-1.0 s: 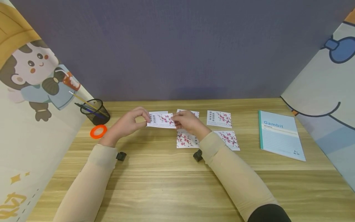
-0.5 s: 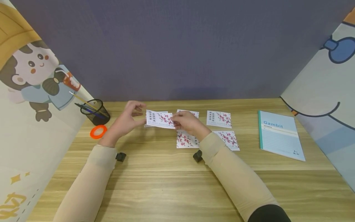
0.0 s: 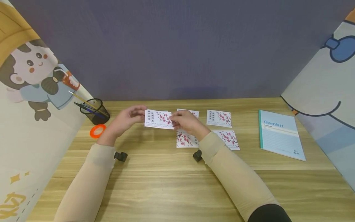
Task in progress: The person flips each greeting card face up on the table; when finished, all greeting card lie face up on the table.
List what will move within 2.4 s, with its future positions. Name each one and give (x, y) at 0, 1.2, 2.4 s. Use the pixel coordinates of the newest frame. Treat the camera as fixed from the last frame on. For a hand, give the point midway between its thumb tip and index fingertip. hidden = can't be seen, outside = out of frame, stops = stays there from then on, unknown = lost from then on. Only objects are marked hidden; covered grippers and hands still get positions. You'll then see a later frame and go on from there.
white greeting card with pink blossoms: (160, 120) (156, 135) (156, 140)
left hand: (145, 113) (146, 131) (146, 136)
right hand: (171, 118) (167, 130) (168, 134)

